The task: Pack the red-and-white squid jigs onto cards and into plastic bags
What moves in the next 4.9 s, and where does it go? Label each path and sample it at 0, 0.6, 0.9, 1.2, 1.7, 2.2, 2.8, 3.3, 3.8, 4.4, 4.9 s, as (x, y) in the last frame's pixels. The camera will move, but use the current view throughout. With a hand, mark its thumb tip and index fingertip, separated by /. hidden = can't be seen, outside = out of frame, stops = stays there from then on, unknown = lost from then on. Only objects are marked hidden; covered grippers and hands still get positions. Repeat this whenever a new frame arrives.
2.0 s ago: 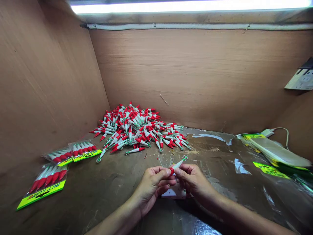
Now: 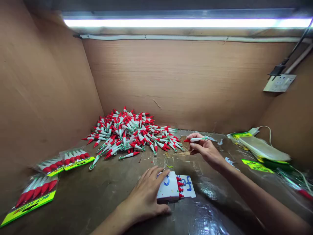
red-and-white squid jig: (197, 139) (181, 162) (178, 174) (176, 166) (187, 149) (184, 162) hidden hidden hidden hidden hidden
white card sleeve with blue lettering: (172, 187) (176, 186) (175, 192) (175, 192) (173, 171) (175, 174) (179, 185) (184, 185) (190, 193) (190, 193) (183, 192)
bunch of red-and-white squid jigs: (179, 187) (182, 186) (183, 191) (183, 191) (179, 171) (182, 175) (185, 185) (190, 184) (197, 192) stops
clear plastic bag with yellow header: hidden hidden hidden hidden hidden hidden hidden hidden (201, 179) (189, 176) (172, 163)
left hand: (169, 210)/(171, 170) (173, 183)/(173, 172) (179, 184)/(184, 186) (175, 180)/(180, 177) (166, 187)/(167, 158) (167, 187)/(169, 160) (170, 198)/(178, 177) (175, 197)/(182, 175) (183, 160)/(192, 165) (189, 175)/(184, 176) (169, 156)/(164, 159)
right hand: (188, 144)/(186, 140) (179, 171)/(175, 168) (176, 186)/(171, 182) (175, 174)/(167, 172) (195, 158)/(193, 159) (191, 160)/(194, 164) (210, 153)/(204, 147) (281, 187)/(280, 192) (219, 185)/(206, 178) (205, 176)/(205, 179) (191, 203)/(186, 171)

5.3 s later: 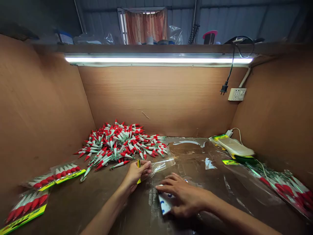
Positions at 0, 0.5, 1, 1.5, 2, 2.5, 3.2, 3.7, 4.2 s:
white card sleeve with blue lettering: (167, 203) (184, 186) (195, 178) (194, 180) (189, 188) (189, 193) (190, 193) (193, 196) (194, 198)
bunch of red-and-white squid jigs: (180, 190) (182, 191) (192, 178) (191, 179) (187, 188) (185, 193) (187, 192) (190, 195) (191, 197)
clear plastic bag with yellow header: (157, 167) (160, 171) (162, 175) (161, 176) (160, 181) (153, 183) (153, 184) (153, 181) (157, 180)
left hand: (152, 162)/(149, 164) (155, 164)/(152, 168) (159, 171)/(155, 174) (160, 170)/(156, 176) (162, 183)/(163, 163) (172, 194)/(172, 194) (173, 190)/(174, 194) (171, 184)/(171, 187) (168, 190)/(174, 184)
right hand: (174, 215)/(157, 190) (179, 214)/(183, 206) (200, 186)/(196, 167) (199, 188)/(194, 167) (198, 198)/(189, 175) (195, 204)/(187, 177) (197, 204)/(189, 175) (201, 206)/(190, 175) (204, 209)/(192, 176)

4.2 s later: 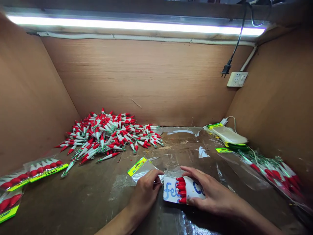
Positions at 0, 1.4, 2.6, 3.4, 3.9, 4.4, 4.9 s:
white card sleeve with blue lettering: (185, 190) (182, 187) (177, 189) (175, 197) (167, 196) (129, 164) (155, 164)
bunch of red-and-white squid jigs: (182, 190) (176, 185) (171, 187) (163, 202) (148, 197) (126, 191) (143, 201)
clear plastic bag with yellow header: (146, 173) (151, 175) (150, 184) (143, 192) (133, 193) (126, 189) (139, 199)
left hand: (158, 183)/(165, 176) (171, 192)/(180, 183) (167, 200)/(169, 174) (175, 225)/(176, 178) (170, 220)/(172, 178) (127, 179)/(146, 161) (136, 188)/(160, 166)
right hand: (195, 202)/(184, 168) (185, 198)/(180, 169) (182, 205)/(173, 177) (176, 221)/(173, 191) (160, 216)/(158, 165) (158, 163)/(167, 128) (162, 147)/(160, 144)

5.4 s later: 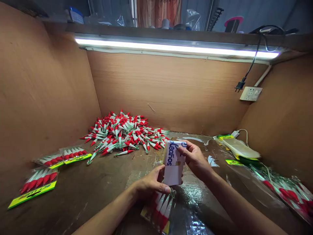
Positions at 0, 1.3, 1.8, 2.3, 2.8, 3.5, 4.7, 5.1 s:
white card sleeve with blue lettering: (175, 162) (196, 151) stops
bunch of red-and-white squid jigs: (162, 208) (171, 174) (172, 177) (173, 176) (173, 177) (171, 177) (172, 183) (172, 182)
clear plastic bag with yellow header: (160, 210) (169, 177) (170, 179) (171, 181) (171, 182) (168, 185) (168, 190) (169, 190)
left hand: (170, 193)/(178, 168) (170, 167)/(169, 170) (172, 172)/(173, 168) (172, 173)/(173, 169) (174, 175)/(174, 167) (173, 178)/(172, 172) (173, 174)/(169, 174) (173, 175)/(168, 173)
right hand: (181, 145)/(179, 142) (181, 151)/(180, 149) (178, 154)/(176, 155) (180, 159)/(177, 156) (178, 156)/(179, 161) (176, 158)/(173, 158) (172, 164)/(172, 167) (172, 168)/(171, 167)

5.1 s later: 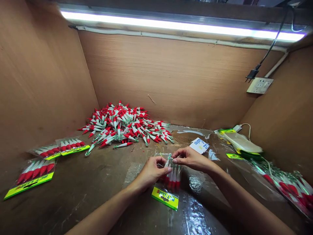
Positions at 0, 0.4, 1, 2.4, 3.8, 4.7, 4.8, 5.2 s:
bunch of red-and-white squid jigs: (173, 176) (173, 178) (172, 177) (166, 174) (165, 178) (166, 168) (166, 167) (164, 170)
clear plastic bag with yellow header: (170, 183) (170, 185) (169, 185) (163, 179) (162, 183) (163, 175) (164, 173) (162, 175)
left hand: (174, 169)/(169, 167) (173, 170)/(167, 167) (173, 169)/(168, 168) (170, 164)/(167, 169) (169, 174)/(166, 172) (169, 161)/(168, 159) (169, 160)/(168, 157) (166, 153)/(167, 156)
right hand: (173, 161)/(172, 161) (173, 163)/(173, 163) (173, 162)/(173, 162) (175, 155)/(173, 155) (172, 158)/(168, 160) (177, 144)/(172, 139) (175, 146)/(172, 147) (171, 153)/(170, 156)

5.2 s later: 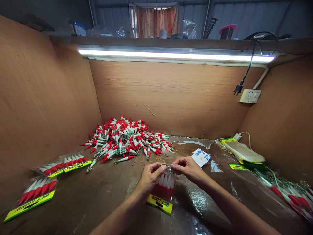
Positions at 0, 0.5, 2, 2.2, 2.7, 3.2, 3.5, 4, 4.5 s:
bunch of red-and-white squid jigs: (165, 183) (167, 182) (169, 206) (171, 211) (176, 195) (180, 200) (182, 206) (180, 214) (183, 214)
clear plastic bag with yellow header: (163, 189) (165, 189) (168, 213) (171, 217) (177, 204) (180, 208) (183, 215) (180, 224) (184, 223)
left hand: (167, 166)/(168, 169) (169, 170)/(171, 170) (170, 175)/(175, 174) (171, 178)/(174, 185) (167, 169)/(174, 171) (170, 170)/(175, 171) (175, 176)/(180, 175) (177, 185)/(179, 188) (182, 211)/(182, 185)
right hand: (172, 165)/(171, 168) (174, 164)/(175, 168) (171, 172)/(166, 169) (174, 175)/(172, 178) (189, 152)/(187, 155) (230, 164)/(222, 158) (185, 183)/(184, 185) (186, 189)/(186, 190) (188, 190)/(184, 189)

